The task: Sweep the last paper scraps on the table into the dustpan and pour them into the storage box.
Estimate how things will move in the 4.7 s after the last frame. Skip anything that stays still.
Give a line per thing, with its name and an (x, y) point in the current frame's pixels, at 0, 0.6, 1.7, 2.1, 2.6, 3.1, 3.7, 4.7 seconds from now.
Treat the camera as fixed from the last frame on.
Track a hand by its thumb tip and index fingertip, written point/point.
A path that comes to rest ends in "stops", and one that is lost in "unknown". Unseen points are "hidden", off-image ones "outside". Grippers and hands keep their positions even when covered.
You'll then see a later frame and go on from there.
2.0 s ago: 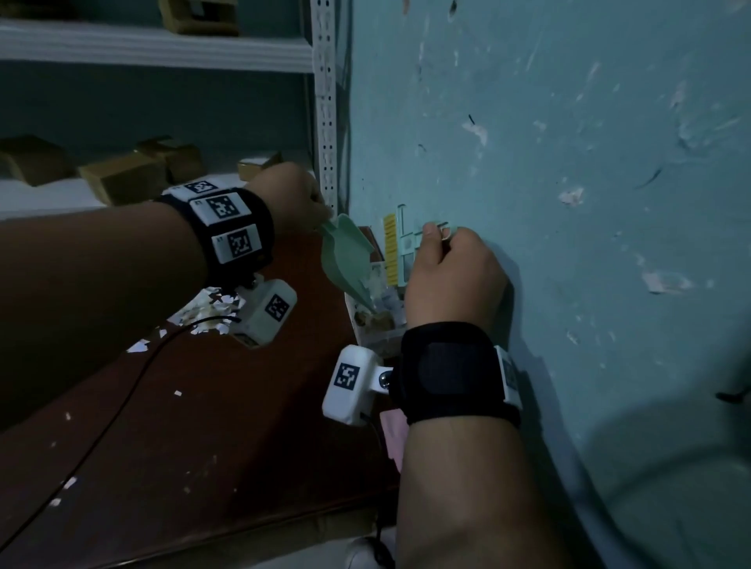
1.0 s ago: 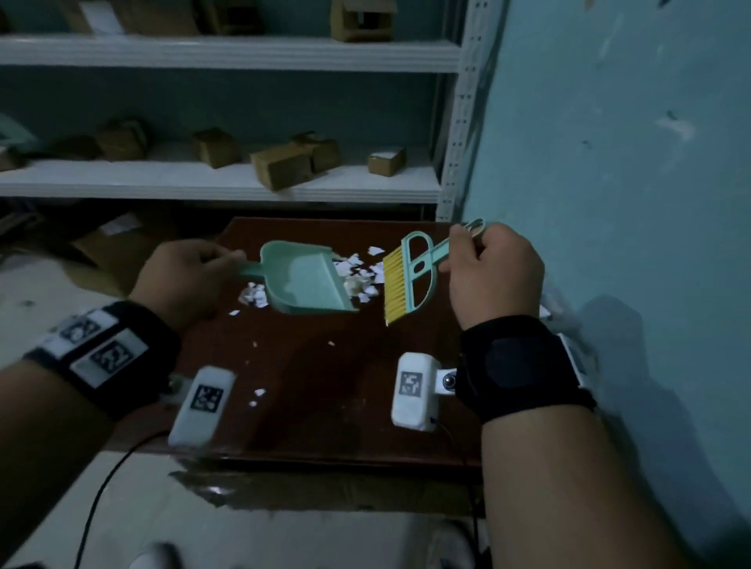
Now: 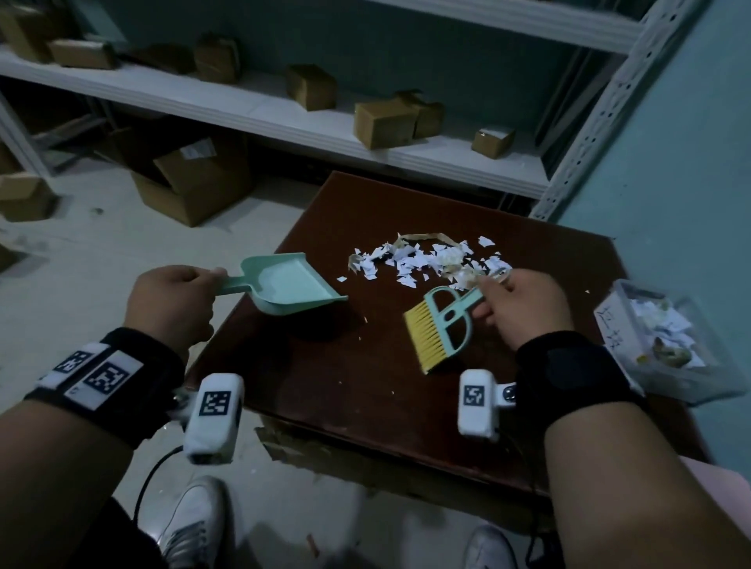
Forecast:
mint green dustpan: (285, 285) (278, 265) (285, 260) (303, 314) (327, 321) (324, 325) (318, 333) (394, 299)
small broom with yellow bristles: (441, 324) (356, 257) (387, 281) (460, 292) (398, 306) (381, 289) (370, 313) (544, 281)
white paper scraps: (425, 260) (425, 260) (395, 320) (397, 317) (378, 325) (342, 322) (341, 323) (378, 296)
strip of brown tape: (427, 237) (427, 237) (427, 237) (427, 237) (380, 284) (355, 307) stops
left hand: (223, 263)/(227, 284) (217, 250)/(225, 266) (222, 245)/(231, 273) (255, 274)/(250, 298) (293, 279)/(285, 299) (283, 294)/(264, 324) (272, 303)/(254, 329) (334, 279)/(325, 311)
right hand: (482, 273)/(475, 300) (389, 228)/(384, 248) (395, 263)/(421, 275) (459, 248)/(481, 273) (408, 254)/(432, 285) (394, 229)/(410, 259) (384, 255)/(400, 285) (626, 254)/(595, 285)

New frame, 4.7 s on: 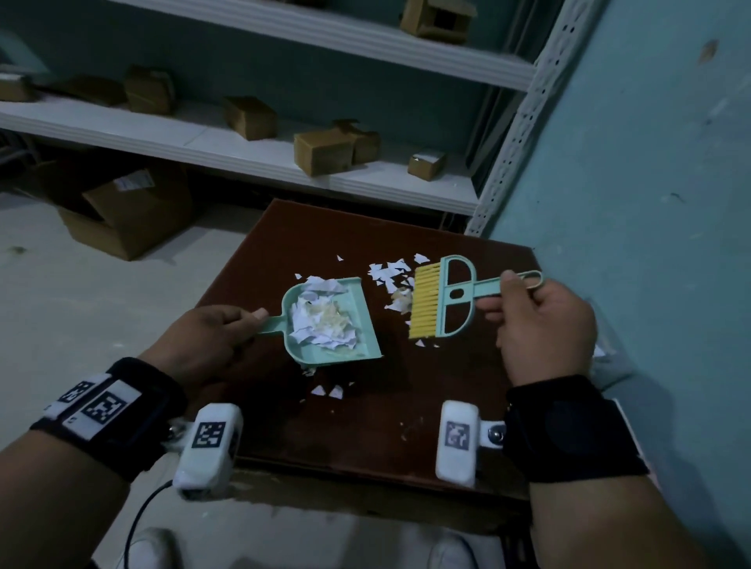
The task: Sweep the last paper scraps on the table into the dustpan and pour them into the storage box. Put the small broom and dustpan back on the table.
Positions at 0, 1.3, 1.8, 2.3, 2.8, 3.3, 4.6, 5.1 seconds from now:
mint green dustpan: (327, 321) (577, 281) (548, 283) (512, 286) (384, 289) (259, 298) (229, 262) (225, 240)
small broom with yellow bristles: (451, 296) (692, 294) (615, 328) (649, 293) (489, 291) (339, 358) (355, 281) (327, 245)
white paper scraps: (322, 319) (543, 314) (403, 283) stops
left hand: (266, 308)/(259, 340) (574, 231)/(558, 236) (545, 230)/(531, 239) (489, 234)/(479, 249) (337, 257)/(328, 277) (195, 291)/(194, 313) (162, 258)/(160, 282) (159, 251)/(153, 269)
right hand: (512, 268)/(491, 295) outside/(730, 329) (660, 321)/(641, 344) (695, 294)/(676, 324) (541, 287)/(519, 305) (391, 315)/(378, 334) (404, 268)/(389, 282) (334, 238)/(343, 242)

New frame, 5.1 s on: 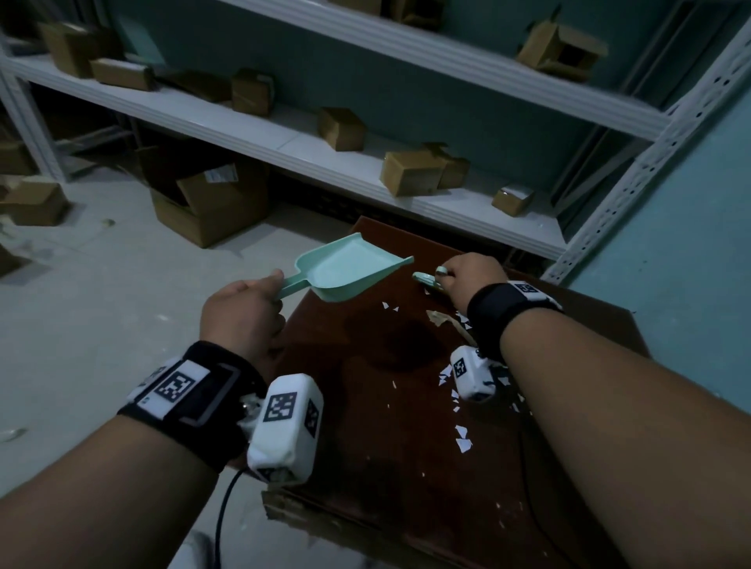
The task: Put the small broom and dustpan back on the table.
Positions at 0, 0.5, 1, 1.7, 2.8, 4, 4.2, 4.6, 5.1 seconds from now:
mint green dustpan: (344, 267) (345, 268) (380, 303) (378, 306) (379, 328) (411, 399) (417, 393) (448, 386) (594, 362)
small broom with yellow bristles: (428, 280) (416, 364) (532, 297) (453, 340) (502, 368) (443, 381) (501, 400) (610, 386) outside
white paper scraps: (458, 381) (458, 381) (458, 381) (458, 381) (458, 381) (405, 380) (406, 381) (424, 372) (533, 342)
strip of brown tape: (448, 321) (448, 321) (448, 321) (448, 321) (448, 321) (437, 436) (437, 489) stops
left hand: (279, 270)/(272, 289) (281, 271)/(277, 290) (321, 288)/(321, 312) (318, 290)/(319, 315) (322, 298)/(315, 323) (374, 357)/(358, 371) (376, 352)/(363, 369) (400, 351)/(391, 369) (541, 317)/(528, 339)
right hand: (439, 275)/(445, 280) (445, 362)/(424, 349) (548, 289)/(551, 292) (480, 342)/(463, 329) (523, 350)/(517, 358) (466, 343)/(465, 357) (538, 383)/(528, 375) (682, 394)/(671, 382) outside

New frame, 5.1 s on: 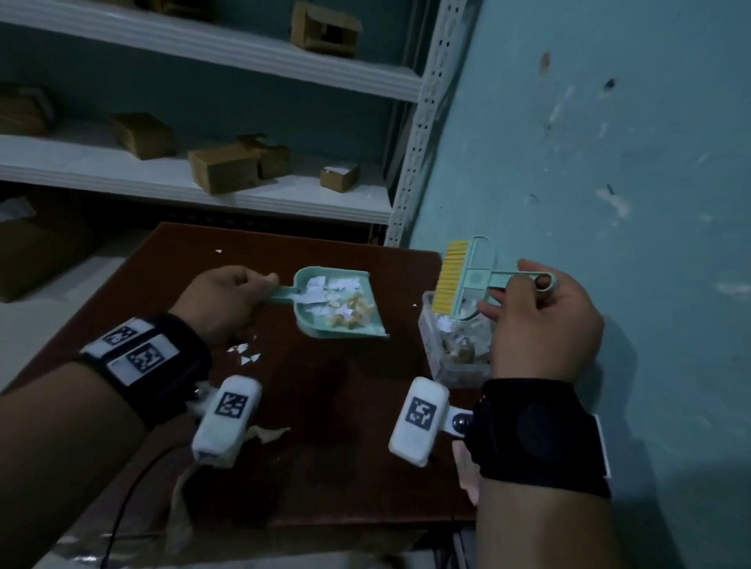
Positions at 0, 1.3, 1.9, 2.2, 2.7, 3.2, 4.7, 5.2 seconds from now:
mint green dustpan: (334, 303) (364, 263) (100, 336) (86, 325) (86, 300) (67, 297) (47, 406) (84, 407)
small broom with yellow bristles: (469, 278) (450, 274) (242, 299) (201, 262) (227, 228) (205, 264) (259, 329) (182, 369)
white paper scraps: (333, 302) (239, 347) (239, 347) (239, 347) (239, 347) (239, 347) (239, 347) (228, 374)
left hand: (275, 275)/(267, 298) (318, 230)/(306, 246) outside/(3, 365) outside/(1, 345) (1, 305)/(14, 327) outside (2, 353)/outside (33, 372)/(12, 398)
right hand: (525, 284)/(513, 264) (516, 284)/(506, 269) (301, 283)/(293, 272) (239, 236)/(236, 233) (230, 210)/(237, 215) (205, 247)/(208, 248) (257, 282)/(274, 293) (167, 327)/(185, 327)

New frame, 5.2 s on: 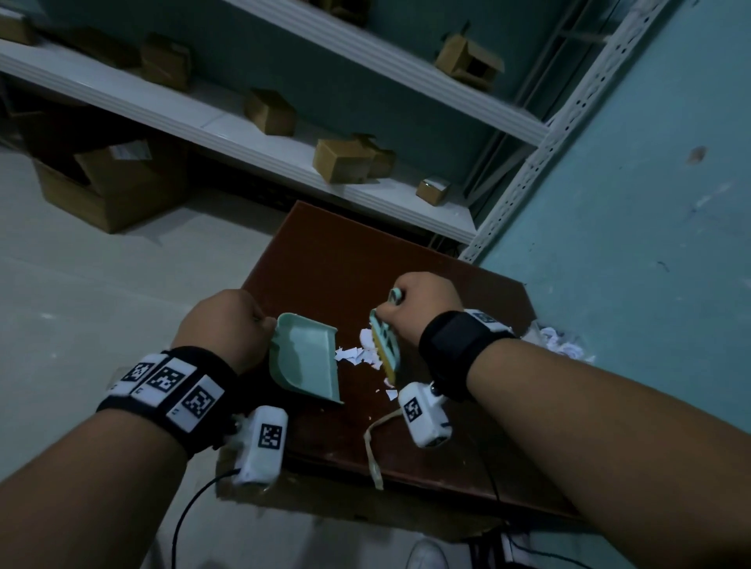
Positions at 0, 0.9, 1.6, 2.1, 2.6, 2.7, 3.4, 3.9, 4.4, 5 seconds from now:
mint green dustpan: (306, 355) (291, 348) (282, 366) (301, 378) (288, 363) (288, 365) (299, 367) (346, 350) (460, 326) (574, 319)
small broom with yellow bristles: (385, 344) (374, 326) (441, 366) (374, 384) (392, 361) (402, 371) (337, 370) (461, 359) (630, 322) (699, 337)
white paper scraps: (360, 351) (306, 351) (285, 364) (303, 373) (297, 363) (298, 365) (303, 358) (331, 350) (429, 327) (555, 334)
strip of brown tape: (373, 432) (373, 432) (373, 432) (345, 460) (358, 375) (358, 375) (315, 350) (305, 366) (395, 331) (538, 332)
left hand: (274, 318)/(259, 336) (252, 317)/(227, 347) (244, 322)/(224, 346) (264, 338)/(244, 357) (253, 324)/(235, 348) (252, 327)/(234, 351) (260, 331)/(248, 355) (300, 322)/(290, 349) (421, 297)/(412, 319) (579, 281)/(552, 285)
right hand: (378, 306)/(393, 310) (367, 290)/(384, 293) (448, 314)/(457, 314) (382, 324)/(390, 328) (396, 308)/(403, 311) (401, 318)/(408, 321) (342, 323)/(342, 327) (509, 352)/(507, 347) (687, 350)/(690, 341) (732, 374)/(728, 356)

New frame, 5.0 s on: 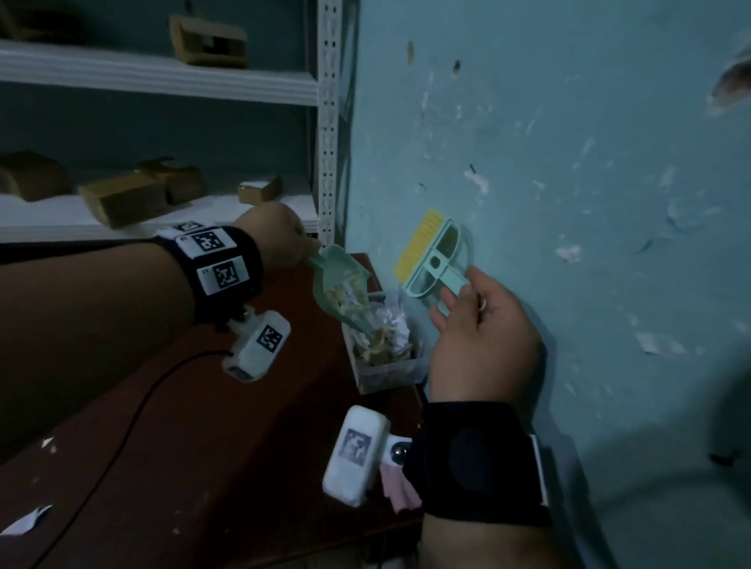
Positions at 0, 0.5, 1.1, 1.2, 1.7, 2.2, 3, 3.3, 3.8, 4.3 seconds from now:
mint green dustpan: (339, 285) (346, 259) (175, 289) (96, 325) outside outside outside outside outside outside
small broom with yellow bristles: (432, 258) (429, 273) (285, 288) (240, 306) (30, 389) outside outside outside outside outside
white paper scraps: (357, 305) (378, 327) stops
strip of brown tape: (350, 307) (341, 335) (341, 335) hidden hidden hidden hidden hidden hidden hidden
left hand: (321, 241)/(296, 257) (334, 217)/(307, 237) (98, 251)/(86, 291) outside outside outside outside outside outside outside
right hand: (473, 289)/(471, 268) (465, 293)/(462, 274) (346, 300)/(343, 283) (304, 308)/(302, 291) (68, 384)/(69, 358) outside outside outside outside outside

